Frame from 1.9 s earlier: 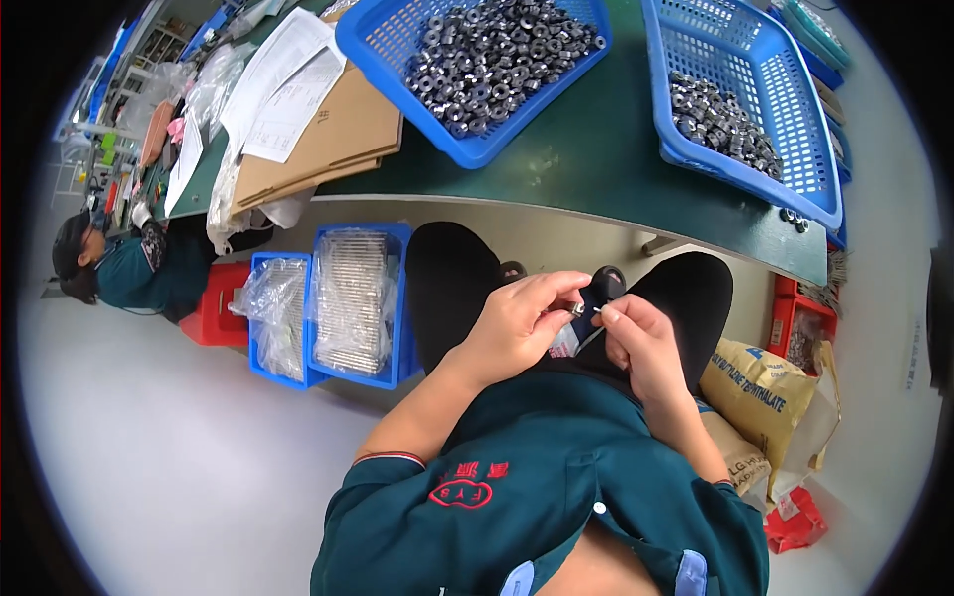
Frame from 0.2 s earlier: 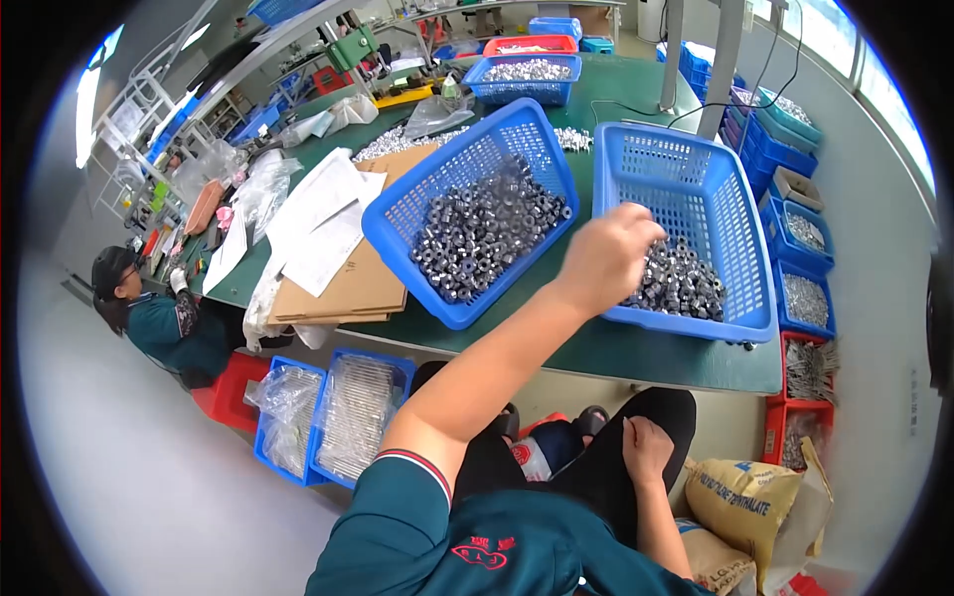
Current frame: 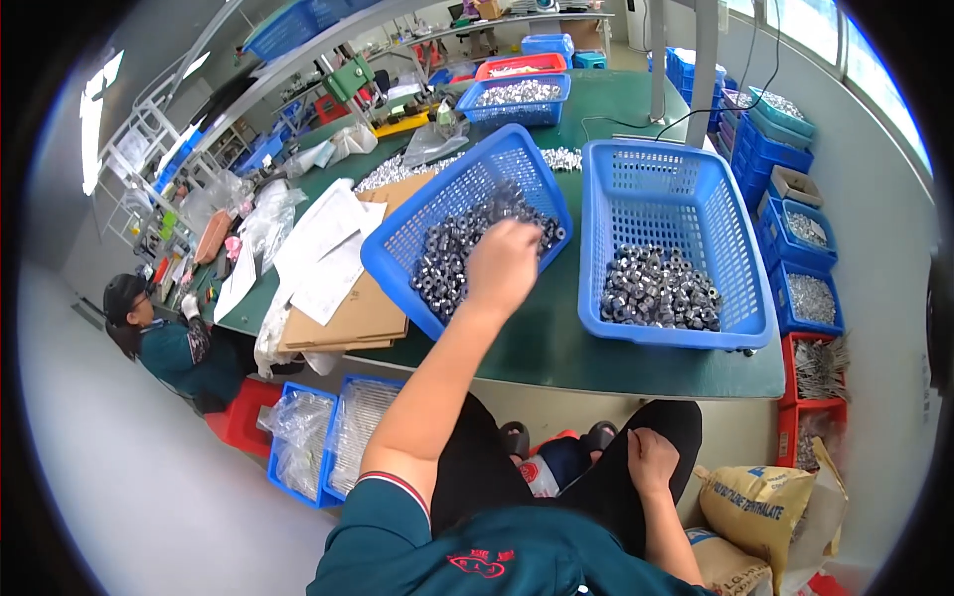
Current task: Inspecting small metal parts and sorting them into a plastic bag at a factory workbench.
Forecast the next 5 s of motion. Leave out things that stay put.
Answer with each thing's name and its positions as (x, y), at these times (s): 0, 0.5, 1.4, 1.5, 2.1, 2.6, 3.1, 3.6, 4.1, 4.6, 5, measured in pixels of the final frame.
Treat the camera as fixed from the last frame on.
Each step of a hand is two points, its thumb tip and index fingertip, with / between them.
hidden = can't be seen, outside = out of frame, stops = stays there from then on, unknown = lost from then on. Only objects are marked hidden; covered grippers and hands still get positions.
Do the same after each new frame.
thin metal pin gauge: (632, 434) (629, 435) (608, 438) (575, 441) (541, 472) (548, 476) (542, 476) (544, 476) (538, 481) (584, 450) (616, 427)
small shiny metal ring: hidden hidden (533, 406) (531, 423) (531, 469) (530, 472) (529, 474) (529, 472) (532, 476) hidden hidden
left hand: (538, 248)/(541, 239) (515, 272)/(514, 268) (531, 406)/(532, 391) (526, 431)/(528, 413) (523, 473)/(540, 441) (528, 476)/(554, 450) (520, 480)/(534, 444) (523, 480)/(530, 437) (526, 478)/(547, 437) (566, 450)/(604, 412) (638, 277)/(651, 276)
right hand: (633, 433)/(637, 436) (629, 434)/(634, 438) (611, 442)/(614, 442) (578, 444)/(580, 442) (548, 475)/(556, 474) (551, 476)/(552, 482) (543, 479)/(549, 476) (543, 481)/(550, 476) (546, 486)/(548, 482) (568, 451)/(570, 451) (616, 430)/(621, 435)

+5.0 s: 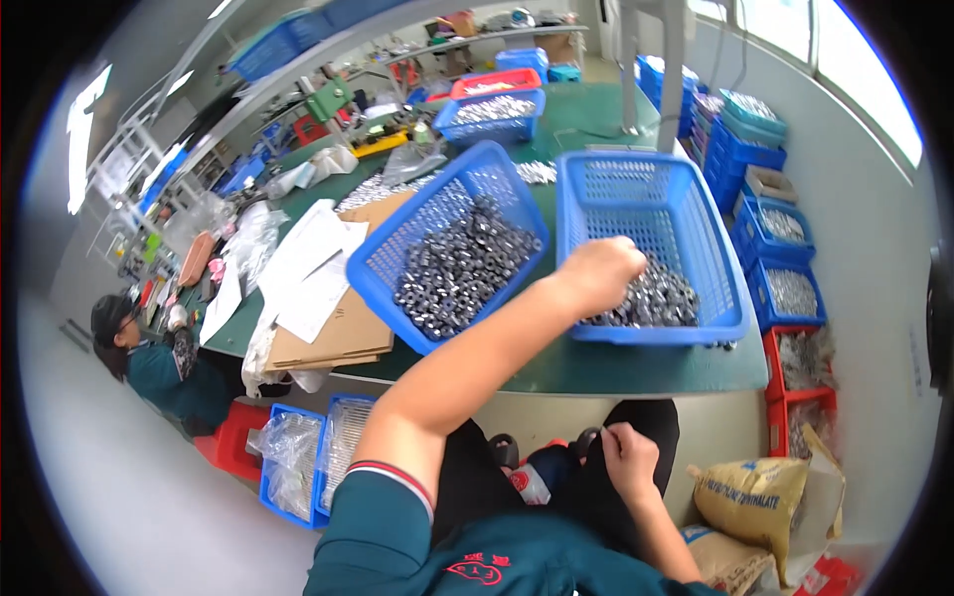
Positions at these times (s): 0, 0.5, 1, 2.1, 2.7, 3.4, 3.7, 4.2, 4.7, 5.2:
thin metal pin gauge: (605, 429) (613, 441) (597, 436) (603, 437) (606, 438) (542, 455) (536, 464) (545, 450) (522, 468) (547, 457)
small shiny metal ring: hidden hidden hidden hidden (489, 294) (533, 455) (526, 464) (505, 458) (507, 463) (536, 450)
left hand: (616, 281)/(629, 279) (442, 453)/(448, 453) (385, 561)/(390, 561) (491, 344)/(494, 333) (496, 306)/(496, 298) (528, 463)/(534, 449) (521, 467)/(528, 455) (506, 466)/(505, 451) (500, 469)/(507, 457) (532, 455)/(536, 444)
right hand: (606, 432)/(611, 436) (612, 444)/(617, 446) (597, 439)/(602, 440) (603, 438)/(607, 439) (607, 441)/(611, 441) (544, 462)/(549, 457) (540, 470)/(544, 467) (543, 456)/(543, 453) (525, 474)/(530, 467) (559, 452)/(549, 465)

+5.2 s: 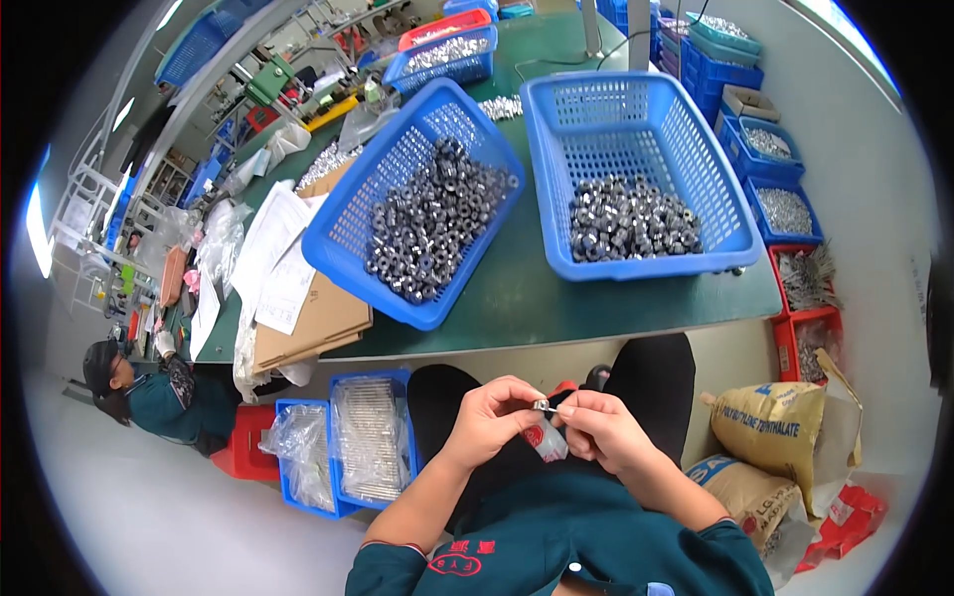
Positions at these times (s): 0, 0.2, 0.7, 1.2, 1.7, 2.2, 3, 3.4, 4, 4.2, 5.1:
thin metal pin gauge: (555, 411) (602, 373) (620, 388) (608, 380) (614, 388) (553, 401) (552, 417) (554, 416) (612, 361) (630, 360) (630, 358)
small shiny metal ring: (541, 405) (564, 308) hidden hidden hidden hidden hidden hidden hidden hidden hidden
small shiny metal ring: hidden hidden hidden hidden (488, 256) (536, 397) (537, 412) (541, 415) hidden hidden hidden
left hand: (538, 412)/(541, 399) (561, 318)/(564, 303) (604, 219)/(608, 214) (455, 242)/(451, 233) (487, 270)/(480, 257) (530, 405)/(531, 385) (532, 420)/(528, 384) (533, 420)/(543, 387) (554, 339)/(577, 312) (608, 207)/(623, 199) (439, 226)/(445, 210)
right hand: (567, 405)/(559, 420) (604, 377)/(600, 385) (620, 390)/(625, 391) (610, 384)/(616, 384) (614, 393)/(619, 395) (558, 410)/(563, 402) (562, 413)/(557, 429) (564, 421)/(566, 420) (614, 365)/(613, 371) (629, 361)/(636, 365) (630, 358)/(635, 360)

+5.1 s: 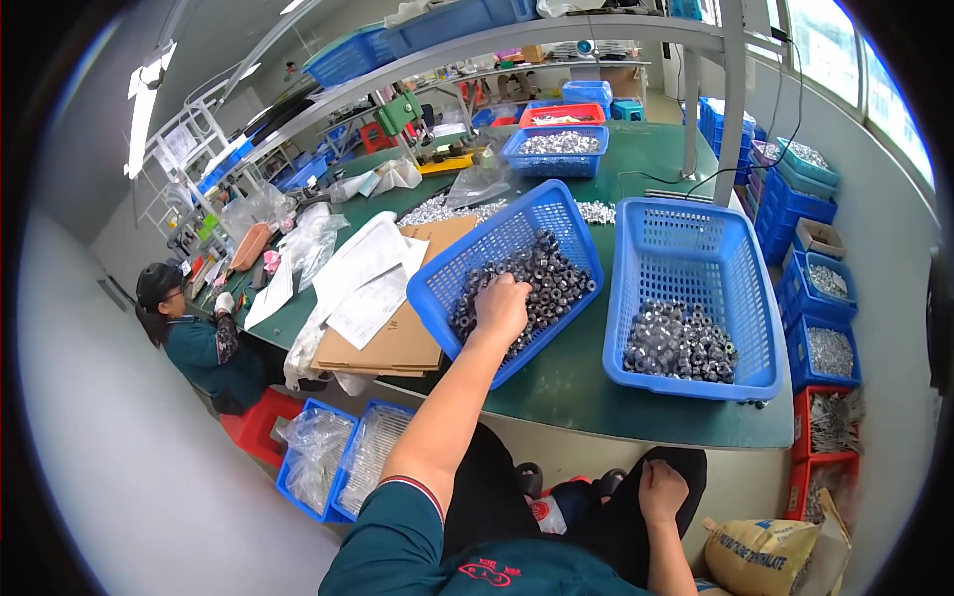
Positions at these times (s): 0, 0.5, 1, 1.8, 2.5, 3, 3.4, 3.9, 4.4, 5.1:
thin metal pin gauge: (648, 465) (655, 466) (614, 468) (561, 495) (562, 491) (584, 477) (629, 479) (631, 476) (639, 475) (643, 472)
small shiny metal ring: hidden hidden (556, 434) (553, 491) (555, 486) (569, 444) hidden hidden hidden hidden
left hand: (519, 304)/(527, 292) (528, 310)/(528, 299) (545, 437)/(559, 420) (548, 494)/(560, 483) (544, 486)/(552, 475) (564, 446)/(569, 432) (650, 344)/(662, 343) (675, 330)/(681, 330) (568, 248)/(571, 243) (547, 264)/(549, 265)
right hand: (649, 465)/(652, 468) (654, 465)/(658, 470) (618, 474)/(620, 471) (566, 498)/(568, 500) (565, 496)/(570, 497) (591, 478)/(581, 486) (627, 482)/(633, 487) (632, 478)/(636, 481) (639, 477)/(644, 478) (642, 473)/(647, 474)

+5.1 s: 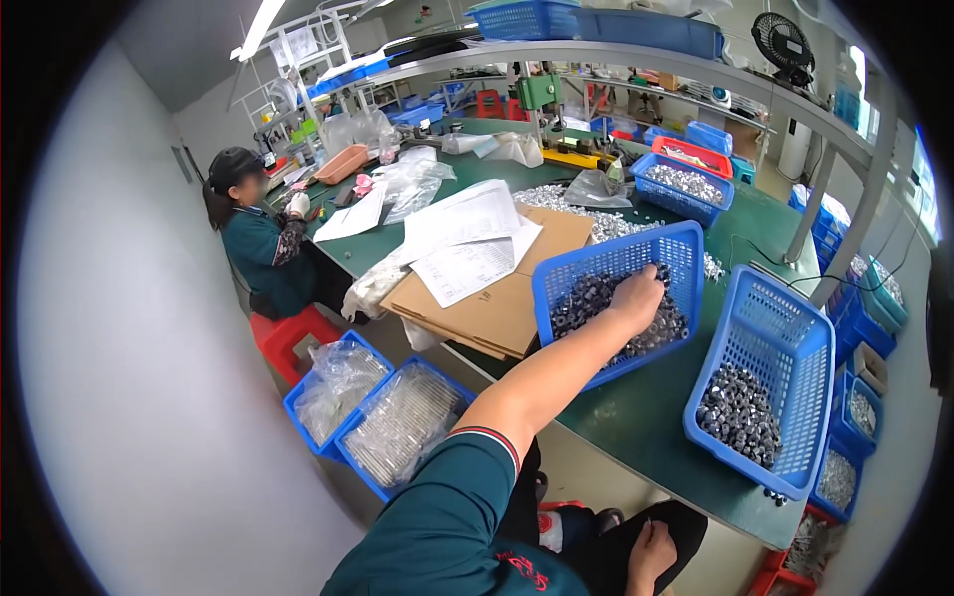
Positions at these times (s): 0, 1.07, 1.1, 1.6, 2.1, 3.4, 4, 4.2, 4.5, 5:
thin metal pin gauge: (650, 523) (632, 529) (627, 530) (583, 521) (580, 528) (633, 516) (614, 529) stops
small shiny metal ring: hidden (611, 442) (602, 453) (574, 513) (571, 521) hidden hidden hidden hidden hidden
left hand: (649, 294)/(649, 295) (615, 433)/(624, 422) (603, 452)/(613, 437) (565, 517)/(593, 484) (562, 523)/(600, 491) (657, 450)/(685, 446) (715, 345)/(727, 343) (635, 308)/(639, 303) (643, 318)/(639, 304) (643, 391)/(647, 376)
right hand: (649, 523)/(653, 526) (634, 531)/(637, 532) (629, 531)/(631, 531) (585, 530)/(590, 524) (587, 534)/(590, 533) (627, 520)/(627, 520) (612, 530)/(614, 529) stops

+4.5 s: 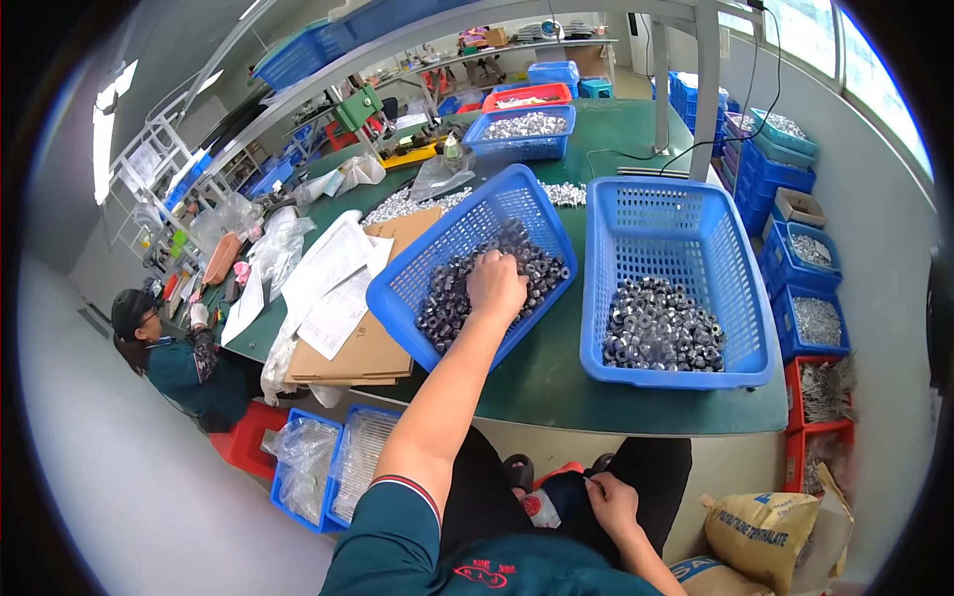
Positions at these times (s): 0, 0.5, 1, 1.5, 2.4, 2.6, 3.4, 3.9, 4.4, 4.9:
thin metal pin gauge: (589, 480) (591, 486) (558, 476) (551, 489) (568, 479) (600, 467) (599, 474) (602, 474) (600, 481) (555, 473)
small shiny metal ring: hidden (539, 345) (546, 469) (540, 482) (549, 467) hidden hidden hidden hidden hidden
small shiny metal ring: hidden hidden hidden hidden hidden hidden hidden hidden (523, 322) (537, 463)
left hand: (523, 280)/(514, 268) (537, 355)/(535, 340) (538, 473)/(543, 460) (537, 488)/(539, 473) (541, 466)/(560, 452) (608, 358)/(619, 348) (494, 259)/(504, 248) (490, 267)/(493, 261) (522, 334)/(519, 313) (539, 474)/(543, 453)
right hand: (589, 483)/(593, 481) (590, 489)/(593, 486) (562, 483)/(567, 479) (557, 494)/(556, 498) (579, 486)/(582, 480) (603, 472)/(606, 471) (599, 477)/(602, 476) (602, 477)/(604, 476) (601, 484)/(605, 484) (559, 480)/(564, 475)

